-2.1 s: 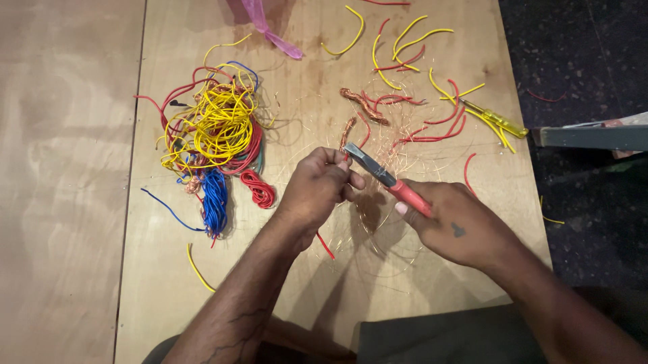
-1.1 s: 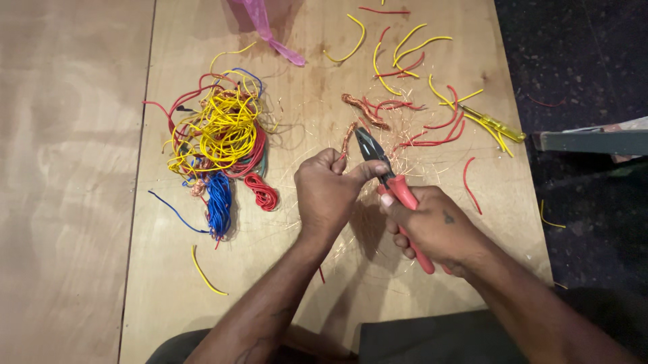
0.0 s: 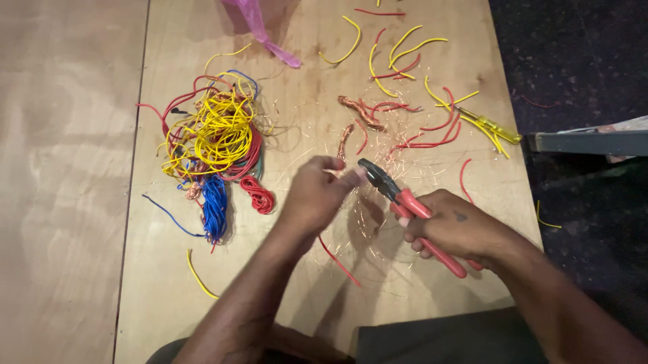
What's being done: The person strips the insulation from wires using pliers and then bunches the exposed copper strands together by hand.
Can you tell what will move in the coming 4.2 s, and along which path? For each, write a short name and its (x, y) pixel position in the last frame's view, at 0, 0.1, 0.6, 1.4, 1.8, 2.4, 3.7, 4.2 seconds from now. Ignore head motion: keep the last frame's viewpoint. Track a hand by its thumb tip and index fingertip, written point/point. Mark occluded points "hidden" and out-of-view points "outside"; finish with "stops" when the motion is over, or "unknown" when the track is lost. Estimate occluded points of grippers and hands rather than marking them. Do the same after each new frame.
red-handled pliers: (404, 204) (402, 203) (443, 176) (415, 175) (399, 186) (400, 189) (449, 165) (442, 170)
long red wire: (323, 243) (324, 248) (312, 243) (328, 229) (329, 231) (333, 229) (284, 224) (281, 225)
left hand: (361, 170)/(344, 169) (369, 185)/(357, 198) (336, 177)/(329, 195) (343, 155)/(352, 160) (344, 156)/(356, 163) (347, 156)/(358, 162) (303, 151)/(316, 153) (292, 161)/(307, 157)
right hand: (402, 224)/(398, 226) (401, 223)/(398, 227) (434, 194)/(429, 191) (407, 195)/(407, 190) (401, 210)/(393, 185) (389, 203)/(393, 203) (438, 181)/(446, 185) (456, 194)/(453, 186)

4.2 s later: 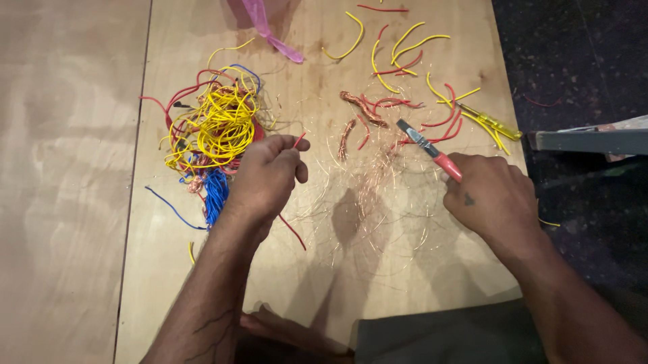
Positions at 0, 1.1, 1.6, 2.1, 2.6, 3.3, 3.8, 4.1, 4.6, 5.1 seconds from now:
red-handled pliers: (442, 161) (464, 193) (529, 175) (501, 191) (491, 197) stops
long red wire: (282, 217) hidden (202, 275) stops
bunch of fine copper strands: (375, 190) (375, 190) (375, 190) (375, 190) (375, 190) (374, 186) (383, 188) (372, 185) (354, 174) (350, 172)
short red insulation piece: (464, 171) (464, 171) (464, 171) (464, 171) (446, 176) (418, 182) (396, 206) (389, 207) (378, 208) (382, 197)
left hand: (294, 153)/(309, 150) (232, 228)/(234, 219) (337, 182)/(290, 152) (359, 175)/(300, 157) (355, 169)/(296, 153) (379, 177)/(351, 183) (371, 168)/(340, 178) (384, 173)/(377, 189) (357, 156)/(368, 173) (350, 156)/(361, 172)
right hand: (456, 188)/(453, 180) (452, 194)/(444, 191) (507, 192)/(539, 162) (479, 210)/(524, 182) (432, 165)/(473, 126) (375, 210)/(374, 187) (393, 183)/(407, 168) (371, 208)/(375, 199) (379, 193)/(368, 175) (393, 209)/(392, 202)

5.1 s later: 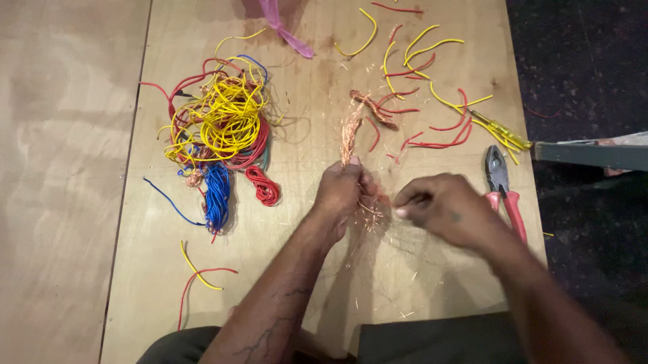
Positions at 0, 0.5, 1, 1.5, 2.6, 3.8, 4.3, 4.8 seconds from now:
bunch of fine copper strands: (354, 174) (352, 171) (363, 179) (382, 182) (359, 182) (369, 177) (401, 190) (355, 140)
short red insulation piece: (386, 201) (450, 182) (414, 192) (389, 208) (475, 132) hidden (469, 187) (469, 187)
left hand: (357, 158)/(368, 175) (353, 157)/(362, 171) (367, 168)/(377, 179) (388, 172)/(398, 190) (371, 172)/(375, 179) (378, 163)/(385, 187) (409, 189)/(408, 185) (330, 124)/(351, 136)
right hand: (400, 215)/(398, 207) (467, 186)/(463, 171) (433, 192)/(431, 184) (404, 205)/(404, 203) (499, 134)/(501, 127) (420, 167)/(414, 149) (401, 201)/(383, 172) (397, 173)/(398, 159)

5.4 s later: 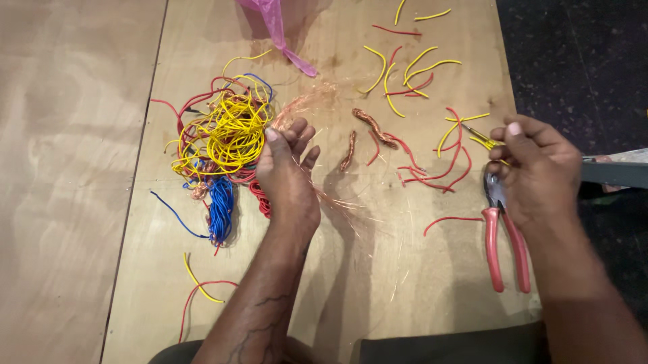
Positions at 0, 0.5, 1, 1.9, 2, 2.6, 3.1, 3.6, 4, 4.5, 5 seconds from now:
bunch of fine copper strands: (294, 157) (393, 180) (405, 168) (421, 178) (422, 174) (420, 176) (366, 180) (304, 158) (267, 141) (341, 142) (390, 177)
left hand: (270, 132)/(293, 134) (402, 164)/(402, 186) (412, 168)/(428, 171) (337, 112)/(333, 104) (342, 114)/(339, 112) (378, 181)/(372, 182) (387, 167)/(392, 170) (286, 115)/(302, 116) (251, 105)/(267, 102) (356, 128)/(358, 124) (404, 190)/(407, 181)
right hand: (509, 130)/(508, 124) (389, 207)/(405, 144) (383, 212)/(384, 162) (411, 174)/(396, 186) (409, 174)/(395, 186) (410, 170)/(395, 182) (378, 207)/(375, 173) (399, 203)/(396, 206) (460, 153)/(453, 148) (402, 189)/(393, 185) (422, 203)/(404, 179)

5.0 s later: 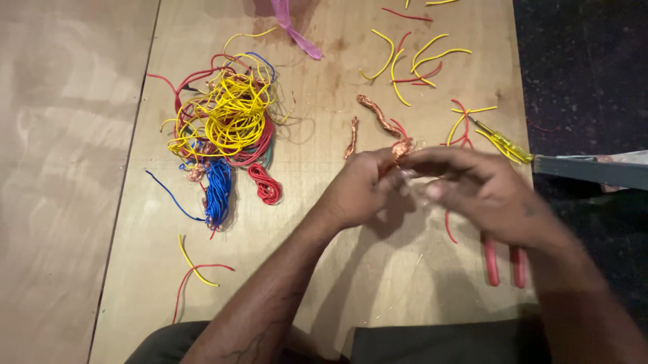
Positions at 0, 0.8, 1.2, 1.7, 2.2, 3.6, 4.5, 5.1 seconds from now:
bunch of fine copper strands: (395, 167) (356, 144) (383, 160) (334, 135) (324, 132) (335, 149) (333, 156) (326, 151)
left hand: (408, 180)/(412, 172) (371, 143)/(377, 144) (402, 158)/(408, 159) (356, 124)/(364, 131) (341, 114)/(350, 124) (348, 136)/(360, 142) (345, 146)/(348, 153) (340, 133)/(354, 138)
right hand: (428, 195)/(410, 170) (476, 226)/(488, 229) (445, 191)/(442, 182) (419, 240)/(419, 236) (399, 298)/(394, 299) (423, 192)/(433, 190) (429, 189)/(436, 187) (420, 188)/(434, 194)

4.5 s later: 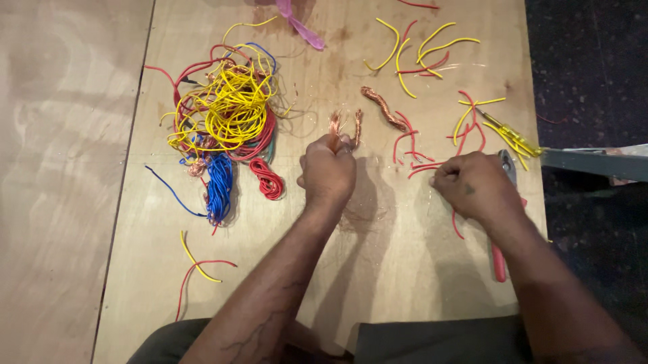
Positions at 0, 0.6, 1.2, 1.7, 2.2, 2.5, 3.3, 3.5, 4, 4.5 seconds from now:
bunch of fine copper strands: (335, 150) (328, 145) (329, 144) (370, 146) (389, 159) (353, 150) (352, 155) (353, 154) (352, 158) (352, 160)
left hand: (348, 140)/(351, 147) (343, 126)/(357, 132) (344, 124)/(358, 129) (386, 134)/(398, 143) (410, 166)/(407, 165) (375, 147)/(379, 144) (365, 138)/(377, 142) (368, 143)/(380, 149) stops
right hand: (434, 183)/(441, 181) (424, 182)/(439, 188) (408, 225)/(401, 209) (429, 158)/(426, 154) (425, 153)/(421, 146) (446, 145)/(446, 138) (440, 165)/(439, 158) (437, 164)/(440, 163) (446, 157)/(450, 149) (441, 167)/(445, 166)

